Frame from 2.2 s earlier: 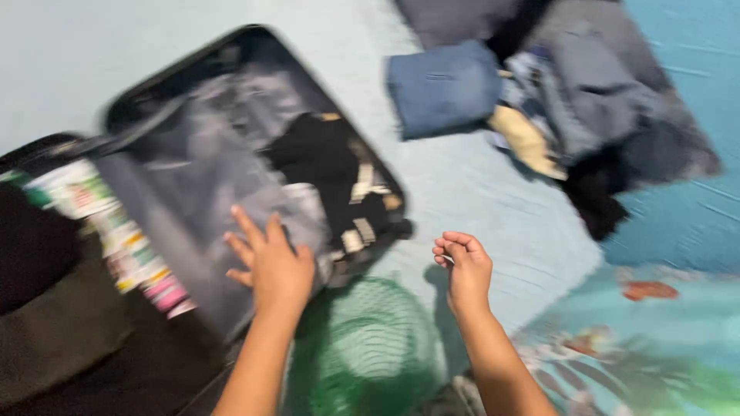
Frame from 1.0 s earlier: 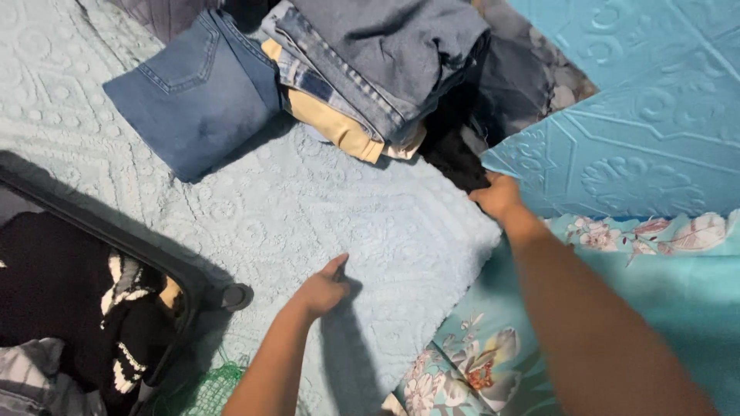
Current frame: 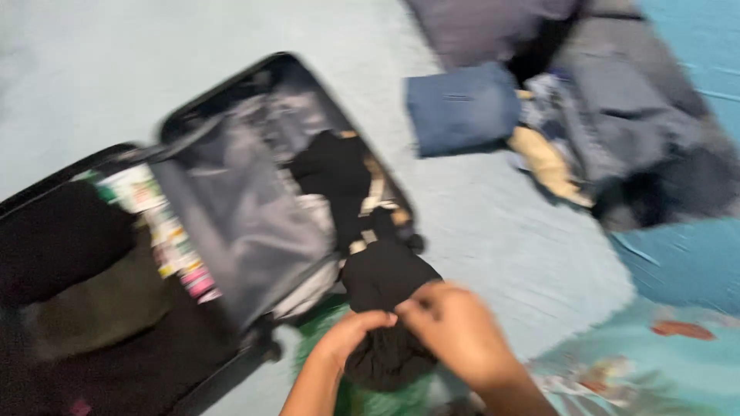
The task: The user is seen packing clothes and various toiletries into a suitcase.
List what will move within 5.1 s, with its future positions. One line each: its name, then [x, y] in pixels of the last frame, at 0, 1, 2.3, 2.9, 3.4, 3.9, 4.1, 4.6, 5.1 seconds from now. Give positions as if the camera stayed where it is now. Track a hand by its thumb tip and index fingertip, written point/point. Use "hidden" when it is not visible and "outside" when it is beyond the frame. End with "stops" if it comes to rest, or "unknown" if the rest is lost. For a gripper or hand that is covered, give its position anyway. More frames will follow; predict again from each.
black folded garment: [387, 303] [156, 207] [114, 207] stops
gray folded pants: [619, 116] [619, 116] [619, 116] [619, 116] [596, 110] [542, 120] [460, 171] [324, 236] [161, 313]
left hand: [390, 319]/[401, 311] [182, 233]/[155, 201] [278, 252]/[256, 217] [420, 254]/[409, 213] [440, 246]/[429, 212] [461, 178]/[452, 192] [394, 167]/[420, 163] [287, 215]/[326, 202] [95, 289]/[103, 282]
right hand: [393, 326]/[405, 322] [228, 261]/[238, 228] [302, 245]/[301, 237] [574, 222]/[572, 220] [643, 122]/[630, 146] [554, 177]/[549, 170] [491, 232]/[481, 206] [458, 221]/[383, 198] [206, 265]/[199, 277]

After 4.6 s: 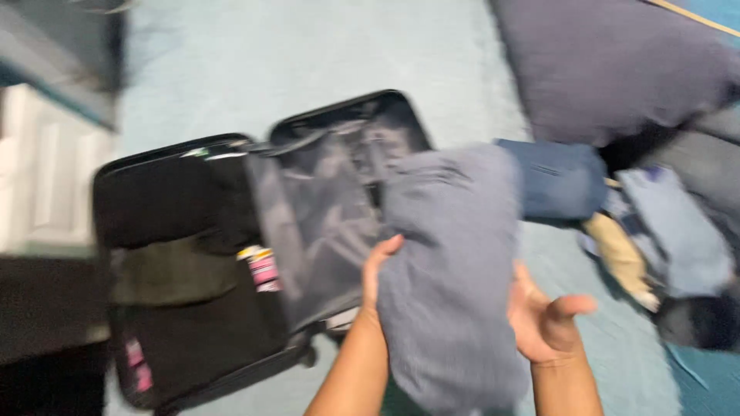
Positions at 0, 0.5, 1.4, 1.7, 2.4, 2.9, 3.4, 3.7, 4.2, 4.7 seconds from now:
gray folded pants: [451, 277] [284, 294] [265, 275] [268, 283] [259, 280] hidden hidden hidden hidden hidden
gray suitcase divider flap: [318, 231] [318, 231] [318, 231] [318, 231] [321, 221] [210, 245] [204, 228] [212, 224] [223, 207] [208, 215]
left hand: [396, 238]/[433, 237] [202, 251]/[200, 243] [259, 250]/[251, 222] [270, 254]/[257, 230] [291, 256]/[293, 228] [192, 273]/[208, 267] [170, 333]/[161, 325] [172, 337]/[164, 332] [192, 330]/[203, 332] [172, 333]/[164, 340]
right hand: [588, 306]/[492, 251] [298, 259]/[282, 266] [243, 303]/[266, 247] [253, 312]/[275, 255] [373, 234]/[394, 204] [176, 337]/[172, 300] [305, 318]/[317, 299] [313, 315]/[315, 301] [324, 297]/[331, 294] [204, 355]/[212, 349]

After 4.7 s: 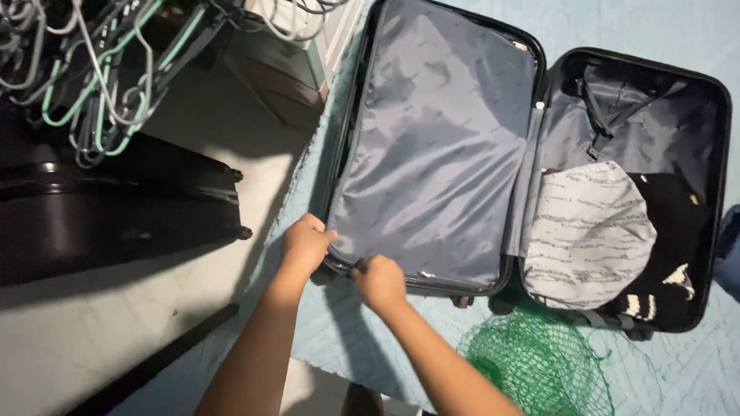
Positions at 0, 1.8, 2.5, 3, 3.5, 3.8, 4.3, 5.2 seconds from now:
gray suitcase divider flap: [434, 148] [454, 144] [464, 128] [459, 132] [454, 149] [433, 179] stops
light gray striped shirt: [587, 236] [587, 236] [587, 236] [587, 236] [587, 236] [587, 236] [562, 271] [559, 273]
left hand: [333, 234]/[323, 235] [368, 114]/[354, 108] [386, 38]/[382, 39] [384, 42]/[382, 40] [382, 48]/[380, 45] [434, 107]/[429, 71] [464, 221]/[462, 183] [551, 225]/[545, 222]
right hand: [354, 272]/[359, 270] [393, 31]/[403, 42] [400, 40]/[410, 48] [440, 45]/[448, 55] [523, 86]/[529, 87] [468, 164]/[488, 140] [530, 257]/[553, 231] [591, 295]/[566, 275]

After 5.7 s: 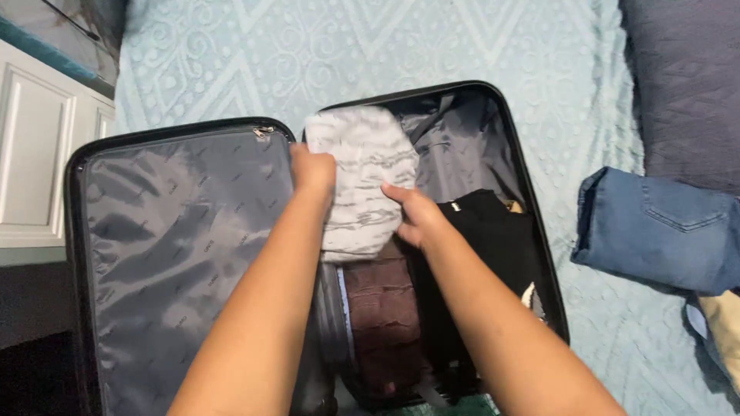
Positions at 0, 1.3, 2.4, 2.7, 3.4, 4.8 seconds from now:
light gray striped shirt: [361, 183] [368, 182] [391, 194] stops
folded blue jeans: [659, 231] [659, 231] [659, 231] [646, 248] [645, 230] [459, 153]
left hand: [329, 161]/[314, 147] [407, 219]/[385, 174] [432, 277]/[416, 245] [538, 302]/[522, 254] [513, 242]/[490, 215] [474, 191]/[473, 166]
right hand: [383, 189]/[374, 182] [432, 323]/[434, 332] [579, 305]/[579, 301] [657, 283]/[643, 286] [653, 272]/[629, 248] [462, 194]/[483, 158]

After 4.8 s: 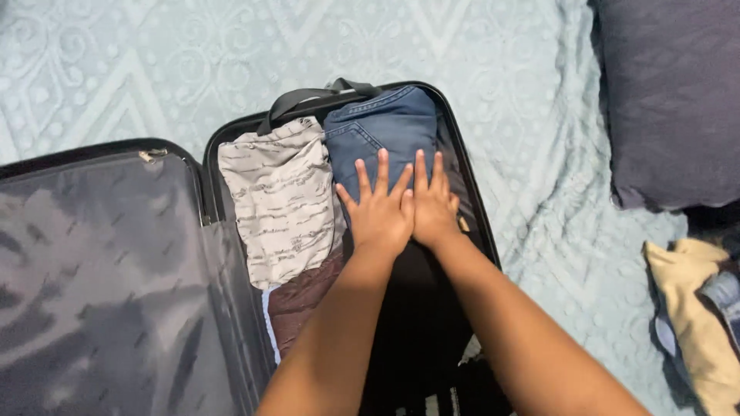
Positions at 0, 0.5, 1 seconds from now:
folded blue jeans: [382, 156] [391, 160] [380, 194]
left hand: [407, 196]/[405, 168] [418, 241]/[399, 197] [537, 356]/[529, 303]
right hand: [400, 198]/[420, 155] [460, 251]/[443, 239] outside/[734, 393]

